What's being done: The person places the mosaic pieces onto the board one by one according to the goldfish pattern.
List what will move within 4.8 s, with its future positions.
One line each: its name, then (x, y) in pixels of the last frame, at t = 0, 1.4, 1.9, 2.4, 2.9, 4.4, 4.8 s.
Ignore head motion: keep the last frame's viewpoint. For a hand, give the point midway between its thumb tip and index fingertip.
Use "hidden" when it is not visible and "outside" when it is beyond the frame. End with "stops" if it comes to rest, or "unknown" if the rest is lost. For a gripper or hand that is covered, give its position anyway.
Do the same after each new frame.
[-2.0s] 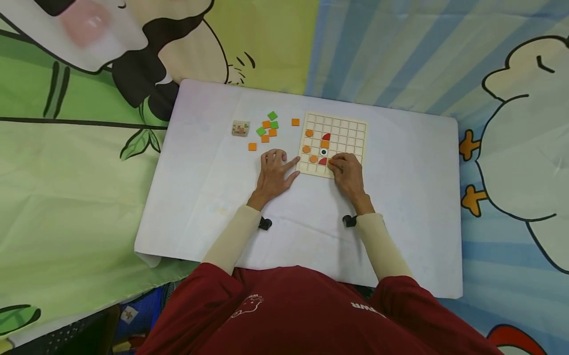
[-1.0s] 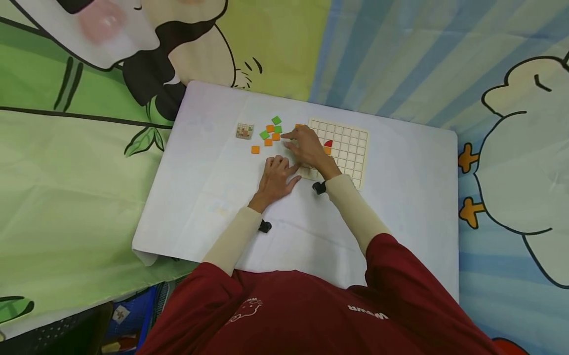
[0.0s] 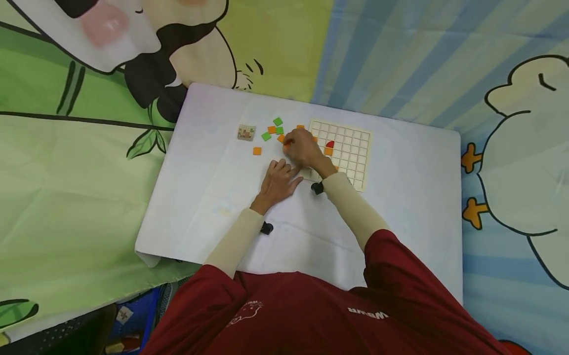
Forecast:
orange square tile: (286, 144) (335, 160) stops
orange square tile: (281, 138) (281, 138) (281, 138) (284, 141) (302, 146) (340, 153) (340, 153)
right hand: (283, 146) (334, 162) (312, 145) (280, 144) (298, 146) (338, 155) (338, 155)

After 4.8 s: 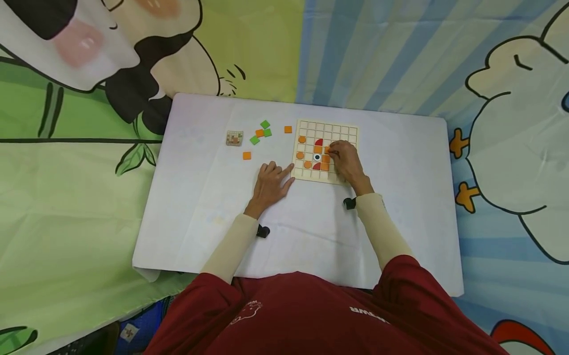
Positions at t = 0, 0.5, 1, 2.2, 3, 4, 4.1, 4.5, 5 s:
orange square tile: (288, 129) (288, 129) (288, 129) (288, 129) (287, 130) (339, 155) (341, 164) (335, 168) (334, 168)
right hand: (327, 153) (327, 152) (327, 152) (325, 152) (285, 135) (336, 157) (338, 165) (334, 170) (334, 170)

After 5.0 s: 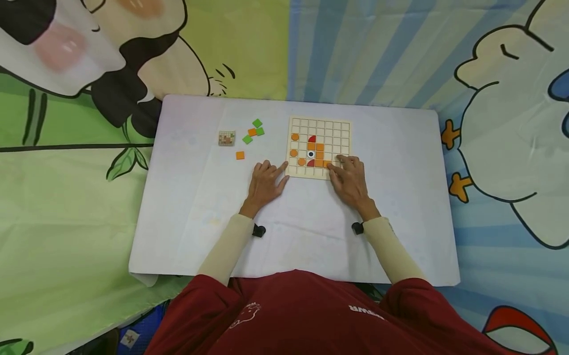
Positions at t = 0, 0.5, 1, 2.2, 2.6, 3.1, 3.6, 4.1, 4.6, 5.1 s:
orange square tile: (240, 155) (240, 155) (238, 155) (303, 142) (327, 155) (326, 155) stops
green square tile: (260, 131) (260, 131) (260, 131) (260, 131) (260, 131) (260, 131) (260, 131) (285, 137) (311, 143) (330, 144)
left hand: (285, 169) (285, 170) (278, 178) (285, 171) stops
right hand: (328, 167) (302, 155) (236, 156) (300, 145) (326, 157) (322, 155) (263, 139) (270, 145) (308, 143) (326, 144)

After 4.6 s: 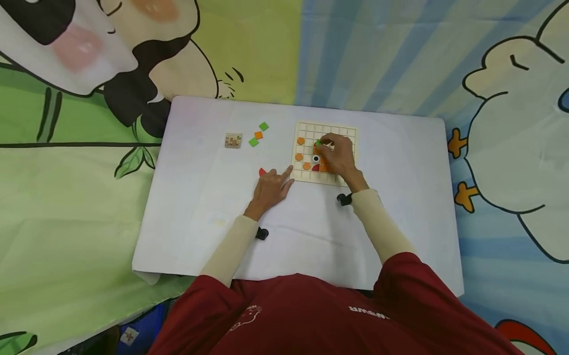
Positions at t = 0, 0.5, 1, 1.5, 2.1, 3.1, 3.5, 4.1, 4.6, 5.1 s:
orange square tile: (259, 135) (259, 135) (259, 135) (256, 134) (281, 139) (334, 152) stops
green square tile: (318, 144) (337, 145) (279, 150) (273, 152) (273, 152) (273, 152) (273, 152) (273, 152) (273, 151) (276, 149)
right hand: (315, 144) (333, 145) (276, 149) (254, 138) (279, 139) (333, 154) (333, 155) (301, 142) (266, 153) (271, 148)

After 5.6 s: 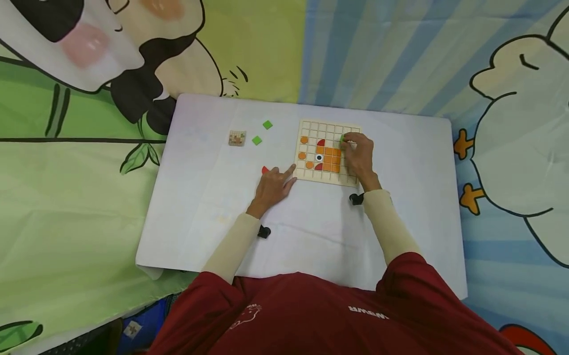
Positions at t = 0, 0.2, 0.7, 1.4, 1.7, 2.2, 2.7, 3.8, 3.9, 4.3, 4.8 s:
green square tile: (257, 140) (257, 140) (257, 140) (255, 141) (276, 140) (312, 138) (352, 147) stops
green square tile: (268, 124) (268, 124) (268, 124) (268, 124) (268, 124) (268, 124) (268, 124) (268, 124) (266, 126) (290, 130) (321, 136)
right hand: (337, 140) (345, 146) (343, 145) (257, 142) (272, 151) (310, 137) (351, 148) (275, 127) (267, 129) (279, 146) (317, 132)

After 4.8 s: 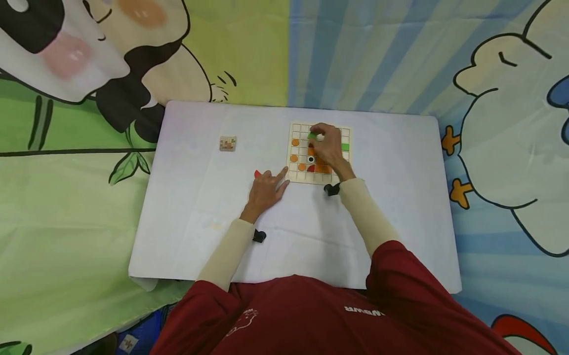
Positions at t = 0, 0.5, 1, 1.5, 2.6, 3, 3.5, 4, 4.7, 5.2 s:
green square tile: (312, 137) (336, 139) stops
red quarter-circle tile: (257, 174) (257, 174) (257, 174) (257, 174) (258, 163) (262, 158) (306, 153) (329, 164) (331, 164) (341, 165)
right hand: (308, 134) (333, 138) (333, 137) (334, 137) (258, 162) (262, 157) (305, 150) (329, 159) (333, 160) (341, 161)

